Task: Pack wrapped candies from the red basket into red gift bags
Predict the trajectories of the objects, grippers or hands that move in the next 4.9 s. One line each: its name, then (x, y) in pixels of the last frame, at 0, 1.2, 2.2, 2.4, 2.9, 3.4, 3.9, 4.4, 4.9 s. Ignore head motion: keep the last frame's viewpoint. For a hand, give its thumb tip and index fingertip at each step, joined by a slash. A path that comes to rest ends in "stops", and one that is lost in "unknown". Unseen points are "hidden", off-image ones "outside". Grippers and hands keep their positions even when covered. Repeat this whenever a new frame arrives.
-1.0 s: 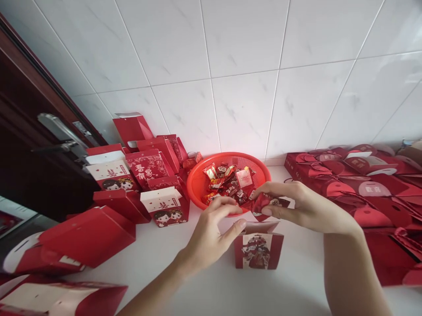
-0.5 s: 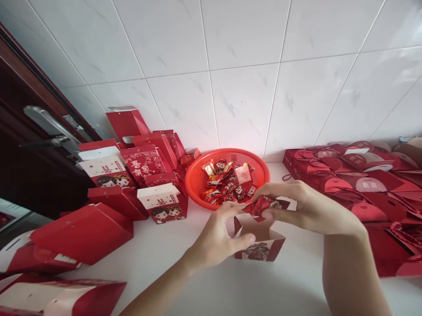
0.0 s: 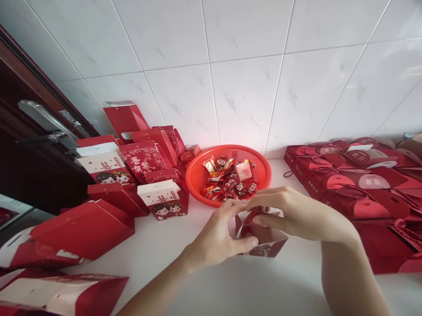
red gift bag with bride and groom picture: (262, 239) (263, 246) (263, 246) (263, 246) (263, 246) (263, 246) (268, 245) (263, 248) (256, 232)
red and gold snack packet: hidden hidden (250, 183) (253, 180) (262, 166) (288, 166) (277, 201) (255, 236) (250, 230)
right hand: (254, 215)/(247, 219) (259, 177)/(253, 169) (254, 173)/(252, 178) (258, 166)/(256, 175) (269, 163)/(267, 162) (302, 163)/(301, 160) (294, 199)/(284, 191) (260, 238)/(244, 239) (259, 220)/(243, 218)

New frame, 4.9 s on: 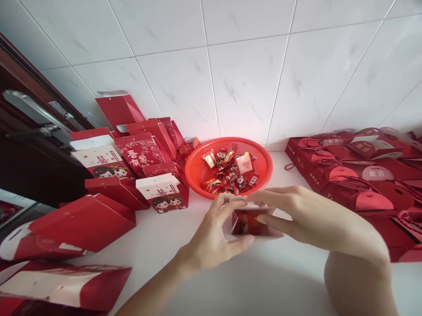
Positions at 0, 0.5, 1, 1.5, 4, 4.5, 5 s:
red gift bag with bride and groom picture: (256, 225) (246, 215) (250, 208) (246, 214) hidden hidden hidden
left hand: (251, 237)/(252, 205) (234, 207)/(240, 199) (229, 174)/(223, 153) (225, 177)/(228, 171) (233, 198)/(239, 200) (218, 189)/(226, 190) (150, 183)/(157, 172)
right hand: (260, 213)/(243, 211) (260, 197)/(252, 172) (258, 177)/(249, 175) (254, 176)/(245, 169) unknown

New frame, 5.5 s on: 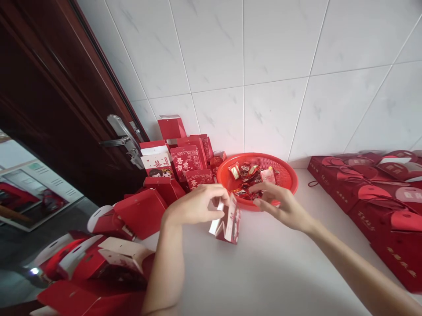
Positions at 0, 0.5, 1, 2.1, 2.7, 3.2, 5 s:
cream and red gift bag with cartoon couple: (226, 219) (251, 224) (253, 231) (258, 232) stops
bunch of red and white wrapped candies: hidden hidden hidden (255, 165) (265, 165) (260, 161) (279, 156)
left hand: (221, 209)/(225, 211) (259, 200)/(261, 199) (256, 210)/(258, 214) (246, 166)/(252, 162) (254, 168)/(262, 164) (261, 162)/(260, 161) (265, 187)/(265, 172)
right hand: (256, 200)/(251, 194) (258, 202)/(265, 208) (263, 212)/(278, 223) (266, 155)/(265, 158) (265, 152)/(266, 157) (264, 154)/(261, 155) (283, 154)/(283, 158)

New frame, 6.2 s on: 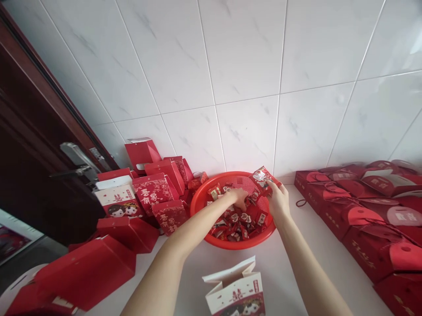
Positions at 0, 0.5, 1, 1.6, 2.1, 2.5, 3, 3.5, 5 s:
bunch of red and white wrapped candies: (264, 178) (264, 178) (265, 178) (264, 178) (264, 177) (264, 179) (258, 184) (265, 182) (266, 181)
left hand: (245, 214)/(247, 204) (237, 196)/(227, 198) (238, 197)/(239, 195) (239, 185)/(240, 180) (237, 192)/(241, 183) (251, 226)/(252, 220) (254, 178)/(252, 179) (246, 209)/(248, 200) (252, 203)/(249, 201)
right hand: (266, 179)/(268, 180) (266, 179)/(267, 181) (267, 179)/(268, 181) (267, 179)/(269, 180) (266, 182)/(270, 184) (262, 183)/(266, 182) (257, 180)/(257, 180) (259, 180)/(262, 178) (261, 180)/(264, 179)

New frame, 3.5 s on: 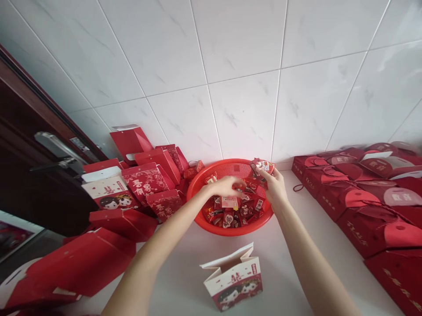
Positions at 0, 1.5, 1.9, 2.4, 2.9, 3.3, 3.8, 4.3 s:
left hand: (242, 196)/(245, 187) (249, 190)/(246, 188) (239, 196)/(236, 197) (244, 185)/(241, 188) (243, 184)/(242, 185) (243, 169)/(242, 171) (250, 166)/(247, 169) (241, 166)/(246, 170)
right hand: (256, 166)/(259, 165) (258, 167)/(261, 166) (258, 166)/(262, 166) (257, 167)/(262, 166) (257, 167)/(261, 165) (253, 169)/(257, 166) (249, 170)/(250, 170) (250, 171)/(257, 169)

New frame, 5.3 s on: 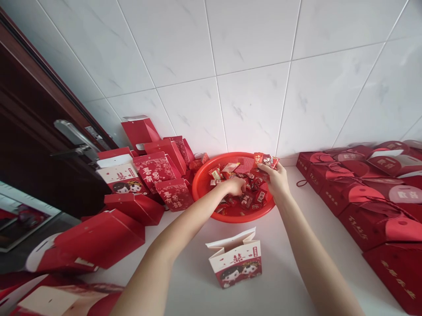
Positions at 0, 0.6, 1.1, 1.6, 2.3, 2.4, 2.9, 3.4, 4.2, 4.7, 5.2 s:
bunch of red and white wrapped candies: (265, 162) (265, 161) (264, 161) (265, 161) (263, 161) (264, 161) (263, 162) (261, 165) (254, 174) (256, 173) (267, 170)
left hand: (239, 196)/(242, 196) (221, 201)/(224, 197) (219, 199)/(225, 184) (219, 196)/(230, 173) (220, 184)/(230, 179) (221, 183)/(230, 181) (233, 188)/(235, 186) (222, 186)/(232, 178) (230, 201)/(238, 194) (235, 213)/(244, 201) (228, 193)/(232, 190)
right hand: (256, 163)/(264, 161) (257, 163)/(264, 161) (256, 163)/(263, 161) (255, 165)/(262, 162) (255, 165)/(262, 162) (255, 165)/(262, 162) (254, 165)/(261, 162) (252, 169)/(258, 165) (247, 180)/(252, 173) (248, 177)/(255, 170) (257, 172)/(265, 168)

